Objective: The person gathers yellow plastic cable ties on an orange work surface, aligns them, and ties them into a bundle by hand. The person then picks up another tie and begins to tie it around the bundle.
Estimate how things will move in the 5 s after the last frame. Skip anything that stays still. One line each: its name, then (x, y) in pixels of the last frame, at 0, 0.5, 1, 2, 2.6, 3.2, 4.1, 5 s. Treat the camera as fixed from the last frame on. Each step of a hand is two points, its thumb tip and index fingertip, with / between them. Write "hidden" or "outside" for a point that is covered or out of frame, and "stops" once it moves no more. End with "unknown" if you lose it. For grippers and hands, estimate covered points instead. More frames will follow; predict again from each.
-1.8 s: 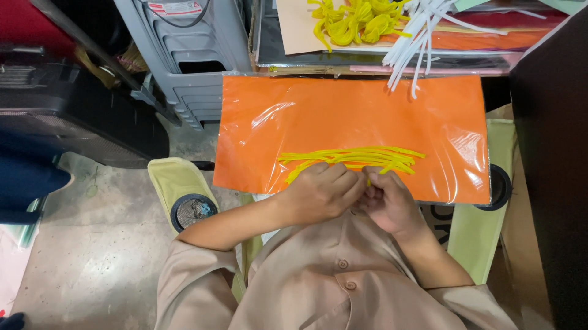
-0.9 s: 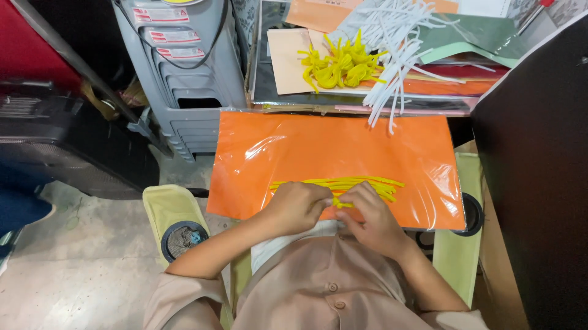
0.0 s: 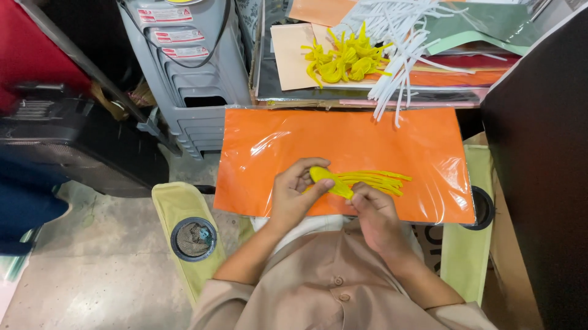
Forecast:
looped yellow pipe cleaner bundle: (329, 181) (328, 189) (334, 216) (327, 203) (336, 204) (344, 207) (344, 212) (337, 202)
left hand: (331, 183)/(326, 161) (330, 193)/(337, 194) (337, 220)/(338, 229) (331, 205)/(337, 207) (338, 207)/(333, 221) (335, 221)/(334, 233) (335, 222)/(341, 231) (329, 215)/(335, 225)
right hand: (353, 193)/(348, 207) (352, 197)/(343, 198) (343, 217)/(342, 208) (340, 199)/(335, 198) (347, 194)/(344, 200) (360, 188)/(354, 196) (354, 190)/(349, 202) (347, 193)/(340, 175)

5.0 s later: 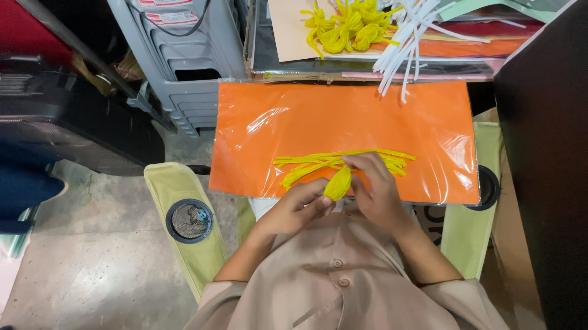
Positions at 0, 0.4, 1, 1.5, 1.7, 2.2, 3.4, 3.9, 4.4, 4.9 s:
looped yellow pipe cleaner bundle: (338, 184) (346, 189) (343, 186) (339, 189) (335, 188) (325, 187) (336, 174) (331, 173) (333, 176) (333, 179)
left hand: (330, 197)/(336, 208) (340, 202)/(344, 217) (342, 199)/(348, 214) (338, 197)/(342, 214) (335, 195)/(338, 212) (333, 187)/(322, 173) (334, 184)/(327, 184) (331, 183)/(330, 184) (329, 184)/(331, 186) (332, 188)/(331, 191)
right hand: (349, 175)/(342, 156) (350, 172)/(337, 161) (340, 184)/(335, 167) (340, 185)/(329, 172) (332, 183)/(322, 172) (326, 181)/(323, 170) (337, 178)/(331, 182) (336, 179)/(337, 187) (343, 176)/(340, 187) (333, 186)/(337, 193)

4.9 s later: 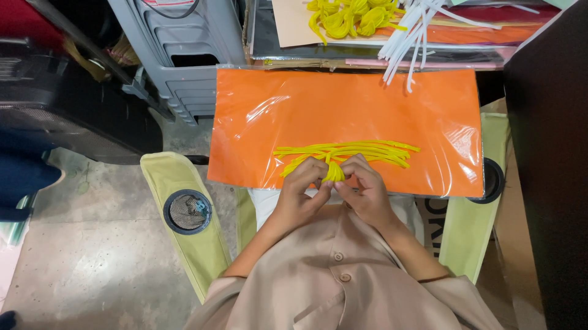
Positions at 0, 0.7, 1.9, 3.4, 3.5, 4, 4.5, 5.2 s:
looped yellow pipe cleaner bundle: (334, 171) (342, 171) (344, 173) (327, 165) (325, 166) (327, 174) (327, 168) (318, 191)
left hand: (332, 180)/(332, 184) (330, 181)/(331, 184) (338, 187)/(336, 185) (333, 177)/(333, 175) (324, 173)/(328, 177) (307, 162)/(332, 156) (316, 169)/(326, 165) (324, 181)/(327, 190)
right hand: (334, 179)/(338, 185) (334, 181)/(337, 185) (337, 187)/(340, 187) (336, 179)/(334, 177) (334, 177)/(334, 178) (338, 175)/(335, 179) (339, 172)/(334, 172) (326, 195)/(324, 185)

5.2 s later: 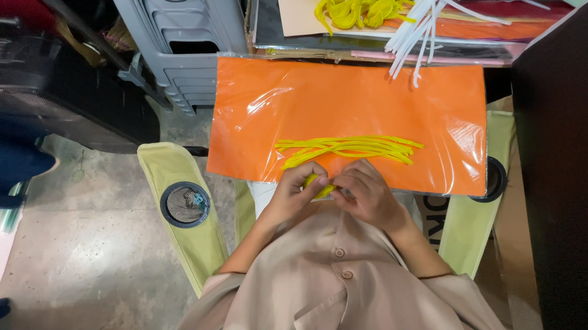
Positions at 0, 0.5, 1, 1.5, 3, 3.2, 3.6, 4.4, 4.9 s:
looped yellow pipe cleaner bundle: (321, 187) (321, 188) (321, 189) (341, 65) hidden hidden hidden hidden hidden
pair of yellow pipe cleaners: hidden hidden hidden hidden hidden hidden hidden (345, 142) (318, 174)
left hand: (327, 177)/(329, 186) (329, 179)/(326, 163) (318, 178)/(319, 170) (247, 145)/(251, 142) (302, 154)/(301, 144) (302, 152)/(302, 143) (339, 147)/(345, 138) (363, 134)/(371, 135) (370, 160)/(376, 168)
right hand: (329, 191)/(327, 181) (327, 191)/(331, 186) (328, 188)/(325, 191) (355, 76)/(354, 74) unknown

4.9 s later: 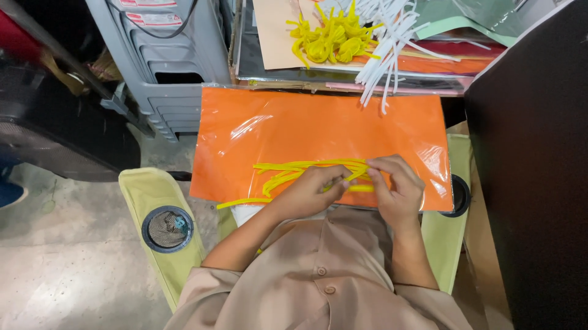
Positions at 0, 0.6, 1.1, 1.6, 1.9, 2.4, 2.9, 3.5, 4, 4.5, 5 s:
pair of yellow pipe cleaners: (299, 195) (298, 213) (297, 224) (296, 227) (295, 220) (295, 165) (273, 176) (252, 189) (237, 195) (273, 185) (254, 187)
left hand: (346, 181)/(352, 188) (340, 176)/(336, 203) (344, 195)/(338, 218) (348, 193)/(337, 215) (334, 155)/(336, 178) (252, 121)/(279, 126) (207, 146)/(234, 154) (174, 165)/(198, 173) (148, 186)/(168, 182) (209, 169)/(231, 165) (175, 155)/(191, 156)
right hand: (368, 168)/(368, 162) (353, 180)/(347, 176) (351, 184)/(351, 175) (350, 184)/(349, 179) (347, 147)/(337, 151) (303, 171)/(298, 182) (329, 189)/(320, 199) (331, 198)/(326, 209) (339, 181)/(331, 181) (287, 207)/(280, 178) (306, 205)/(309, 223)

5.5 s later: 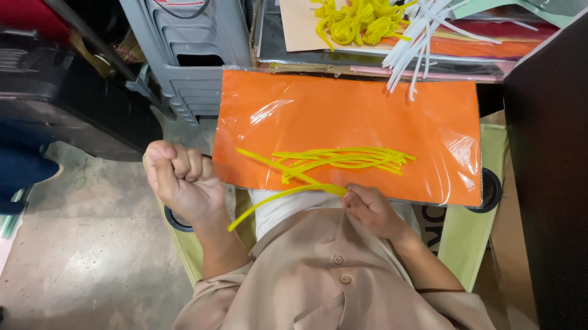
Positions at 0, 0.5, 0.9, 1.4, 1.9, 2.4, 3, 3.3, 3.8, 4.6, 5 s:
pair of yellow pipe cleaners: (303, 182) (311, 163) (289, 173) (318, 175) (345, 177) (347, 180) (317, 176) (297, 170) (302, 168) (355, 171) (343, 186)
left hand: (157, 154)/(168, 158) (302, 164)/(310, 142) (258, 135)/(275, 128) (309, 162)/(322, 176) (343, 179)/(342, 204) (343, 183)/(340, 209) (305, 134)/(323, 150) (248, 122)/(261, 138) (229, 130)/(249, 142) (354, 164)/(361, 178) (353, 168)/(353, 194)
right hand: (347, 194)/(346, 210) (338, 189)/(340, 192) (329, 196)/(332, 200) (335, 180)/(328, 166) (350, 177)/(352, 177) (356, 176)/(354, 173) (327, 166)/(313, 164) (314, 185)/(313, 191) (381, 186)/(378, 194) (376, 163)/(382, 174) (365, 170)/(362, 169)

